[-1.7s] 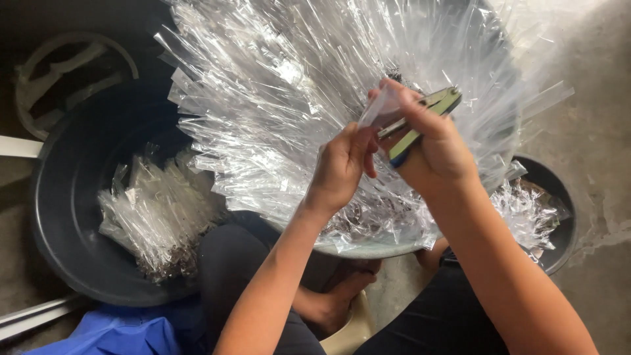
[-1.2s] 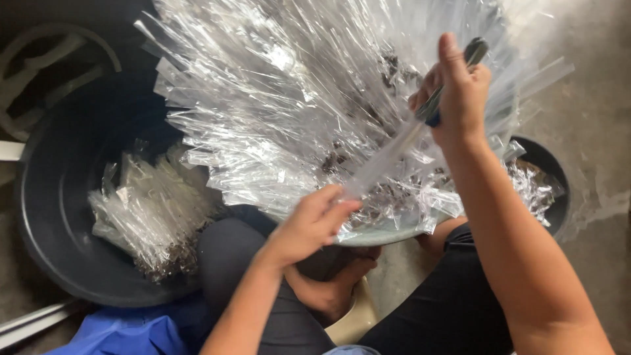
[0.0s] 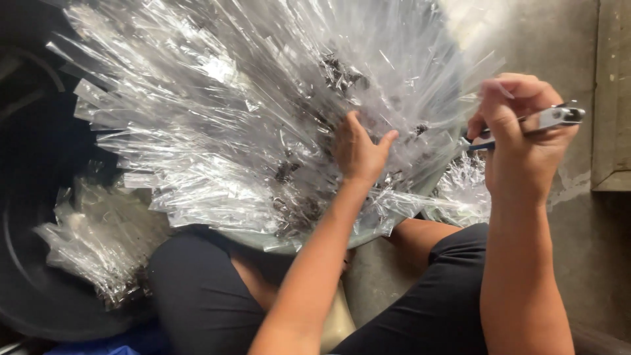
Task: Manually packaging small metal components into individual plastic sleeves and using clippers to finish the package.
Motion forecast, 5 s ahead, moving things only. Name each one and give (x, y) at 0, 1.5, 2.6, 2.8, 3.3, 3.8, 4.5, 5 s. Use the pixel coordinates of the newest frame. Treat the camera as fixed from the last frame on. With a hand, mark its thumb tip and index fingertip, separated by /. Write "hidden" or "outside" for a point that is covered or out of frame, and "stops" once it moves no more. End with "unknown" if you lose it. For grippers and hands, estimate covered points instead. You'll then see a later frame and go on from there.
small metal stapler with blue tip: (532, 125) (390, 132) (413, 128) (403, 128) (401, 118) (348, 131) (492, 91) (428, 58)
bunch of clear plastic sleeves: (454, 113) (329, 154) (354, 154) (344, 160) (337, 148) (328, 167) (91, 252) hidden
left hand: (397, 132)/(360, 116) (321, 152)/(324, 148) (346, 149)/(354, 123) (332, 161)/(340, 135) (336, 163)/(355, 178) (342, 177)/(348, 189) (114, 257)/(92, 263) (190, 124)/(183, 111)
right hand: (488, 90)/(493, 97) (344, 129)/(341, 119) (366, 130)/(359, 115) (357, 132)/(350, 120) (357, 109)/(352, 80) (340, 82)/(330, 127) (454, 87)/(454, 85) (405, 62)/(405, 62)

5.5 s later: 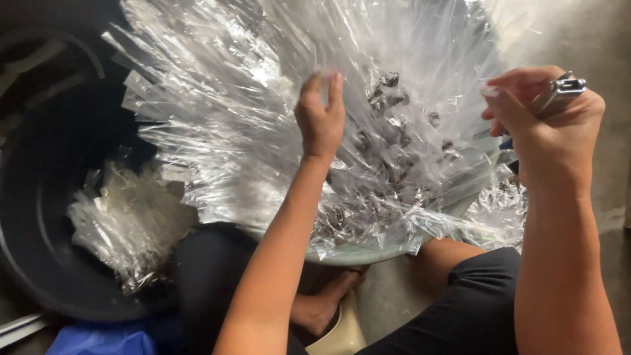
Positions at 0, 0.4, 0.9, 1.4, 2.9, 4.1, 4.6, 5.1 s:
small metal stapler with blue tip: (544, 106) (453, 136) (469, 108) (514, 106) (480, 134) (465, 113) (538, 231) (629, 192)
bunch of clear plastic sleeves: (473, 123) (376, 178) (381, 133) (401, 123) (407, 163) (364, 191) (129, 236) hidden
bunch of clear plastic sleeves: hidden hidden hidden hidden hidden hidden (460, 224) (514, 182)
left hand: (336, 76)/(336, 78) (340, 99)/(340, 100) (358, 168)/(374, 161) (297, 111)/(322, 98) (410, 135)/(424, 129) (321, 245)/(329, 244) (181, 237)/(163, 235) (373, 127)/(375, 103)
right hand: (491, 91)/(492, 92) (395, 138)/(392, 107) (420, 108)/(414, 58) (462, 95)/(471, 102) (427, 133)/(451, 168) (471, 62)/(457, 105) (505, 228)/(504, 220) (578, 179)/(585, 180)

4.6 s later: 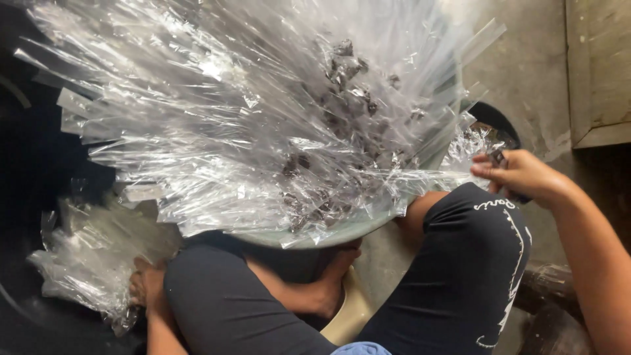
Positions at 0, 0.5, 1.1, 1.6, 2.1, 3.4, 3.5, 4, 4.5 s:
small metal stapler with blue tip: (503, 168) (572, 112) outside (391, 93) (395, 86) (473, 81) (456, 86) (443, 74) (373, 93)
bunch of clear plastic sleeves: (434, 178) (474, 125) (524, 65) (337, 134) (339, 126) (396, 113) (397, 114) (373, 110) (349, 136)
left hand: (162, 259)/(142, 262) (333, 100)/(329, 75) (362, 98)/(367, 97) (304, 88)/(311, 83) (336, 126)/(351, 131) (370, 83)/(371, 66) (385, 95)/(384, 85) (369, 127)/(387, 149) (364, 143)/(364, 163)
right hand: (474, 172)/(471, 165) (528, 109)/(534, 109) (610, 28)/(612, 26) (351, 100)/(337, 70) (352, 97)/(339, 81) (420, 89)/(418, 60) (408, 99)/(405, 57) (395, 75)/(388, 46) (366, 42)/(357, 97)

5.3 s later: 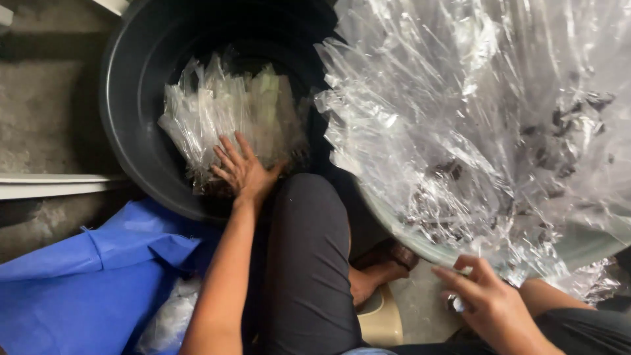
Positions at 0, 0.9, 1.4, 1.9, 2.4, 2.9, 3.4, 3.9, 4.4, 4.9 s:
small metal stapler with blue tip: (457, 303) (439, 279) outside outside outside outside outside outside outside outside
bunch of clear plastic sleeves: hidden hidden (565, 193) outside outside outside outside outside outside outside
left hand: (287, 159)/(234, 134) (282, 156)/(242, 125) (541, 214)/(532, 221) (470, 59)/(448, 37) outside outside outside (524, 219)/(514, 218) (557, 85)/(550, 86) outside
right hand: (469, 297)/(436, 275) (448, 275)/(437, 264) (626, 177)/(627, 181) outside outside outside outside outside outside outside

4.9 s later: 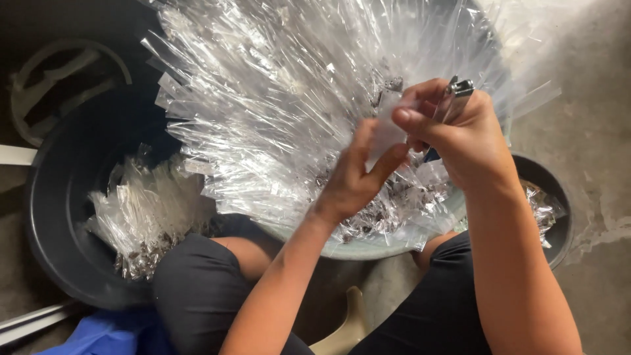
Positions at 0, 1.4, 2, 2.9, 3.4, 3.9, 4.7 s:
small metal stapler with blue tip: (447, 110) (374, 131) (481, 92) (425, 110) (419, 113) (460, 92) (409, 126)
bunch of clear plastic sleeves: (389, 138) (138, 234) hidden hidden hidden hidden hidden
bunch of clear plastic sleeves: hidden hidden (430, 114) (368, 133) (362, 131) (389, 125) (360, 165)
left hand: (402, 150)/(399, 133) (174, 246)/(151, 245) (347, 92)/(301, 89) (364, 131)/(362, 124) (374, 131)/(365, 133) (361, 172)/(368, 171) (343, 149)/(345, 167)
right hand: (398, 117)/(407, 130) (362, 140)/(367, 139) (436, 83)/(438, 85) (382, 102)/(383, 103) (370, 112)/(375, 103) (421, 95)/(402, 59) (364, 140)/(351, 117)

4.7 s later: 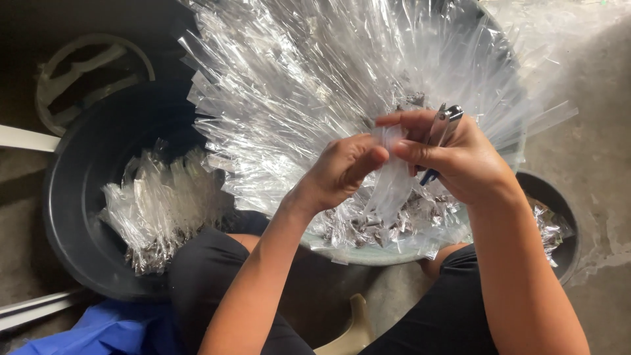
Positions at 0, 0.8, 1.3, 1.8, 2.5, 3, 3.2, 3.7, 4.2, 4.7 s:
small metal stapler with blue tip: (440, 138) (414, 144) (432, 120) (380, 153) (486, 122) (512, 117) (472, 122) (460, 130) (520, 121) (533, 122)
bunch of clear plastic sleeves: (389, 173) (372, 150) (375, 203) (110, 205) hidden hidden hidden hidden hidden hidden
bunch of clear plastic sleeves: hidden hidden hidden hidden (447, 129) (454, 129) (413, 142) (405, 146) (437, 143) (465, 136)
left hand: (380, 156)/(373, 174) (368, 145)/(376, 174) (383, 211)/(374, 235) (129, 225)/(122, 231) (355, 159)/(340, 145) (359, 92)/(363, 91) (365, 92)/(368, 85) (394, 146)/(408, 159) (387, 190)/(388, 175) (358, 114)/(358, 124)
right hand: (395, 149)/(382, 127) (396, 118)/(384, 110) (430, 80)/(421, 126) (364, 164)/(367, 157) (439, 119)/(442, 114) (464, 104)/(464, 103) (432, 116)/(428, 118) (422, 113)/(420, 116) (477, 107)/(485, 110) (484, 105)/(495, 108)

